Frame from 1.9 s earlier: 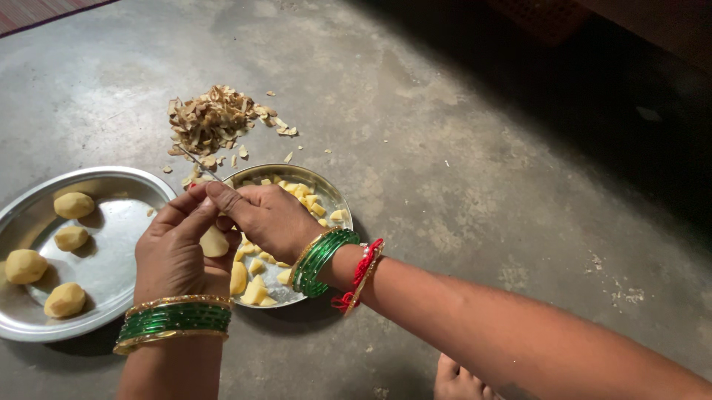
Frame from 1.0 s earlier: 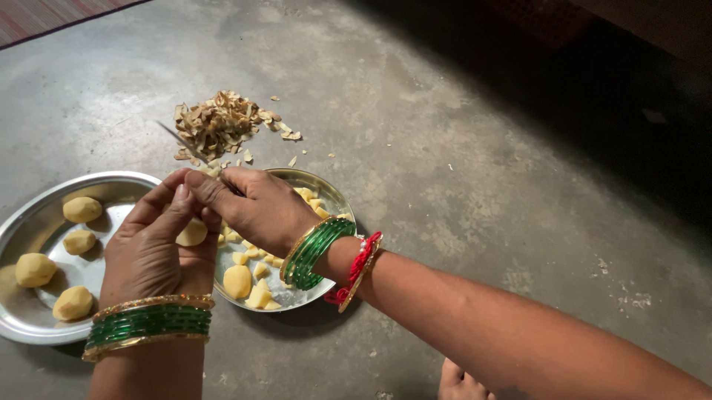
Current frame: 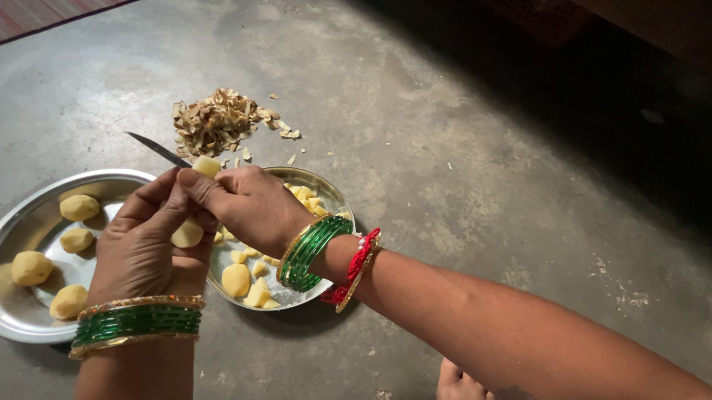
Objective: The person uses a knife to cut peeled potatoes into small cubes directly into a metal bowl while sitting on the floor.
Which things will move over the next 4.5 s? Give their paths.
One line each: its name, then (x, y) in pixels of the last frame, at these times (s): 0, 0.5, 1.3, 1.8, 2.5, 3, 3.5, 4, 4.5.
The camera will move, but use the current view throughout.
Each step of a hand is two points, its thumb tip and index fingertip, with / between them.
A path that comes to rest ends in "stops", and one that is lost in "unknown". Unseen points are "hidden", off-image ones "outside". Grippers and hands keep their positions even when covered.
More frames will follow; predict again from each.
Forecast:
small kitchen knife: (180, 162) (209, 163) (217, 157) (200, 161) (208, 157) (198, 161) (208, 166) (209, 167) (217, 185)
peeled potato piece: (187, 231) (175, 213) (191, 190) (194, 192) (198, 189) (189, 198) (193, 200) (197, 201) (201, 184)
left hand: (178, 187)/(177, 176) (204, 210)/(181, 171) (194, 190)/(202, 170) (198, 191)/(199, 173) (197, 193)/(201, 173) (196, 193)/(201, 175) (199, 198)/(201, 178) (201, 200)/(202, 180) (190, 195)/(191, 170)
right hand: (185, 177)/(198, 217) (222, 160)/(235, 209) (195, 172)/(201, 208) (195, 171)/(196, 213) (185, 173)/(207, 212) (199, 174)/(204, 209) (198, 180)/(207, 215) (198, 182)/(206, 217) (218, 150)/(238, 202)

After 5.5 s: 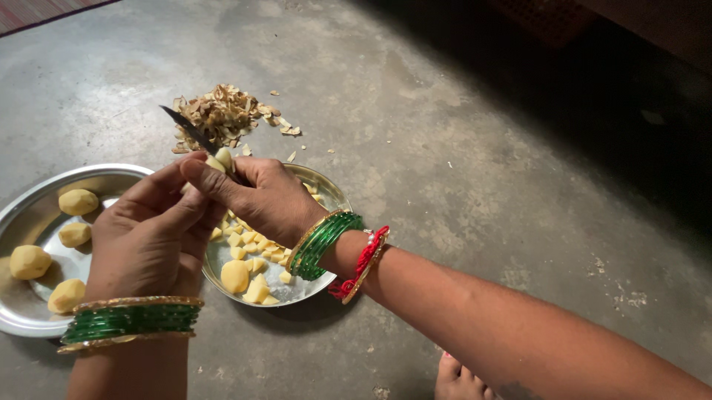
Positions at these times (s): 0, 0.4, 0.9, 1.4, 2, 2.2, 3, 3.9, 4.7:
small kitchen knife: (208, 147) (200, 149) (212, 150) (205, 159) (214, 168) (214, 168) (219, 155) (213, 157) (223, 176)
peeled potato piece: (206, 173) (197, 185) (196, 186) (200, 190) (208, 196) (209, 195) (229, 173) (230, 167) hidden
left hand: (195, 186)/(195, 162) (202, 185)/(199, 165) (200, 184)/(200, 165) (204, 192)/(202, 171) (214, 196)/(209, 175) (215, 197)/(209, 176) (207, 196)/(205, 174) (209, 192)/(207, 174) (214, 197)/(208, 176)
right hand: (189, 168)/(204, 206) (206, 164)/(209, 213) (206, 165)/(207, 206) (208, 172)/(201, 211) (214, 182)/(213, 218) (214, 181)/(217, 219) (203, 180)/(225, 205) (206, 169)/(226, 214) (234, 177)/(258, 225)

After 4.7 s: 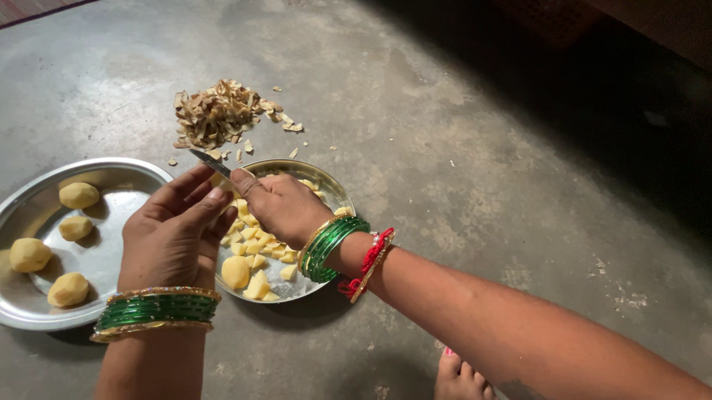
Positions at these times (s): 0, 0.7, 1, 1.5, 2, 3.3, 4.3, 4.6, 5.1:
small kitchen knife: (225, 171) (225, 171) (222, 183) (225, 170) (255, 174) (277, 228) (264, 180) (257, 186) (237, 188)
peeled potato half: (235, 272) (235, 272) (235, 272) (235, 272) (235, 272) hidden (248, 224) (252, 225) (243, 210)
left hand: (217, 193)/(210, 171) (211, 191)/(205, 171) (206, 185)/(210, 176) (213, 193)/(208, 181) (215, 201)/(211, 186) (263, 281)/(266, 259) (246, 198)/(240, 181) (244, 196)/(237, 178) (226, 192)/(216, 163)
right hand: (236, 173)/(260, 221) (234, 178)/(255, 222) (231, 186)/(241, 223) (232, 179)/(251, 218) (239, 193)/(253, 200) (280, 249)/(288, 245) (236, 200)/(260, 211) (235, 219)/(262, 220) (217, 229)/(270, 228)

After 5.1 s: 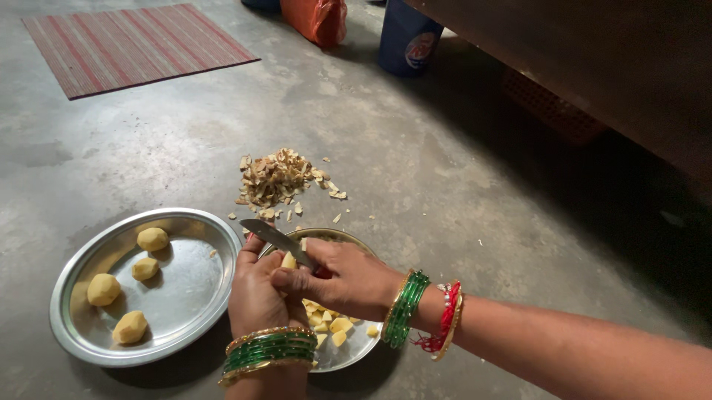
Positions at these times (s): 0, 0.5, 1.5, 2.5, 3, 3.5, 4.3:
small kitchen knife: (293, 248) (277, 260) (276, 244) (310, 216) (309, 215) (304, 222) (305, 215)
peeled potato half: (289, 264) (281, 271) (297, 241) (300, 257) (300, 262) (302, 264) (305, 268)
left hand: (277, 248)/(270, 222) (214, 262)/(239, 235) (273, 236)/(292, 221) (288, 236)/(293, 224) (296, 238)/(301, 227) (298, 240)/(300, 226) (299, 244)/(304, 230)
right hand: (279, 283)/(312, 283) (271, 284)/(299, 310) (294, 248)/(312, 301) (298, 235)/(306, 261) (307, 231)/(313, 265) (305, 234)/(305, 267) (301, 229)/(305, 265)

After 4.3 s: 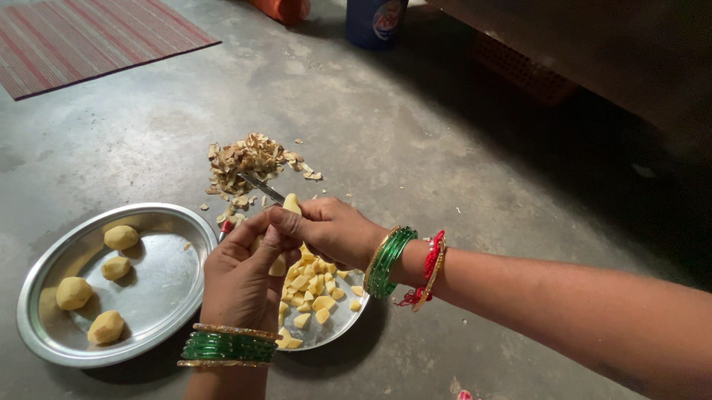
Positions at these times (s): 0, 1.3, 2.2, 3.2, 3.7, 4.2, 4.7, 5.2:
peeled potato half: (280, 250) (278, 251) (262, 231) (275, 225) (271, 224) (286, 212) (290, 209) (295, 207)
left hand: (275, 228)/(280, 214) (272, 226)/(277, 213) (263, 229)/(255, 208) (281, 227)/(275, 210) (273, 223)/(270, 213) (280, 224)/(276, 218) (277, 224)/(272, 216) (280, 225)/(278, 219)
right hand: (274, 212)/(284, 249) (274, 219)/(281, 249) (285, 213)/(308, 248) (286, 209)/(293, 248) (281, 207)/(279, 239) (285, 208)/(289, 249) (282, 210)/(278, 234) (290, 211)/(311, 254)

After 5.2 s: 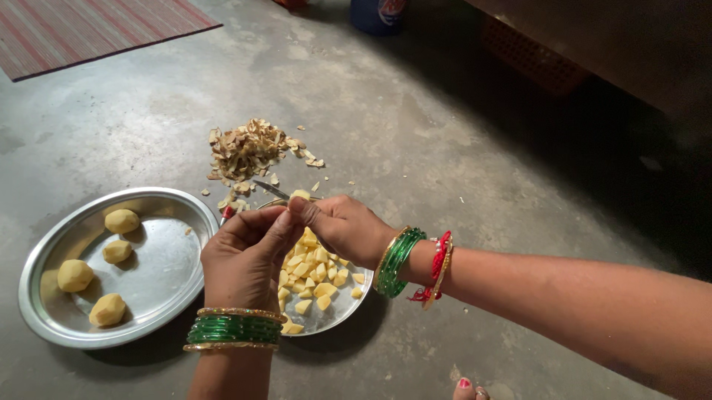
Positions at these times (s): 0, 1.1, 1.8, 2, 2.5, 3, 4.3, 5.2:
small kitchen knife: (284, 196) (290, 205) (270, 205) (270, 193) (217, 120) (195, 112) (272, 219) (233, 233)
left hand: (284, 215)/(282, 209) (275, 222)/(274, 216) (276, 215)/(274, 200) (271, 216)/(270, 210) (188, 125)/(176, 99) (159, 108)/(149, 104) (258, 245)/(245, 220) (163, 289)/(161, 272)
right hand: (295, 201)/(315, 245) (303, 201)/(336, 245) (287, 210)/(293, 237) (281, 198)/(300, 225) (220, 137)/(223, 155) (173, 138)/(178, 133) (277, 232)/(280, 240) (245, 250)/(227, 248)

